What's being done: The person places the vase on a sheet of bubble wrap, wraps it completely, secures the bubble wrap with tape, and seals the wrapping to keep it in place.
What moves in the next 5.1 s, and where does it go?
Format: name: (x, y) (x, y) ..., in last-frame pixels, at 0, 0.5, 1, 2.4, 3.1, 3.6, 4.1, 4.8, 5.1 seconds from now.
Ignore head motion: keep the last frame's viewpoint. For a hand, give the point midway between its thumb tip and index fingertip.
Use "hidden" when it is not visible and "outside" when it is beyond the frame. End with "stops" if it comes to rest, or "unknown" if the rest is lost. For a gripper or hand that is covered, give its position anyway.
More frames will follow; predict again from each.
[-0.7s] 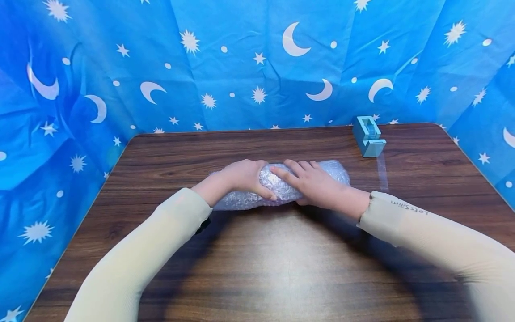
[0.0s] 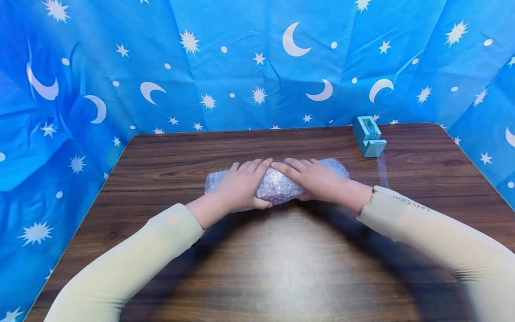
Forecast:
left hand: (261, 181) (271, 185) (270, 173) (279, 185) (267, 191) (273, 187) (275, 190) (266, 196) (270, 198)
right hand: (274, 182) (276, 172) (272, 171) (260, 159) (260, 159) (263, 155) (270, 158) (270, 167) (285, 154)

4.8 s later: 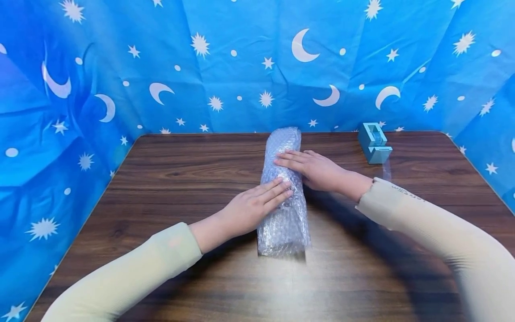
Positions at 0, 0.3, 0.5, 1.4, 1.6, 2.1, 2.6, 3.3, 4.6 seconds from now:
strip of clear tape: (387, 173) (387, 173) (387, 173) (387, 173) (387, 173) (386, 174) (386, 181) hidden (377, 163)
right hand: (276, 170) (290, 157) (319, 149) (381, 154) (367, 161) stops

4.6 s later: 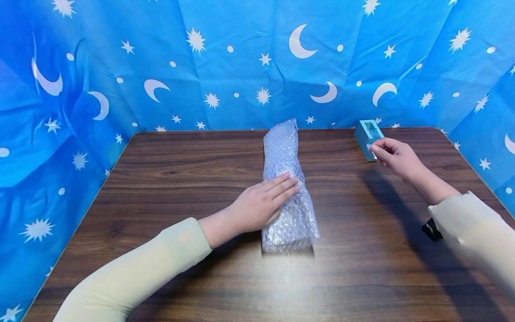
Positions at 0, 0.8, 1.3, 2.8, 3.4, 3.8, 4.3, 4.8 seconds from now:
strip of clear tape: (376, 161) (293, 163) (287, 169) (290, 170) stops
right hand: (355, 150) (277, 157) (267, 167) (268, 163) (267, 164) (276, 163) (296, 171) (295, 175)

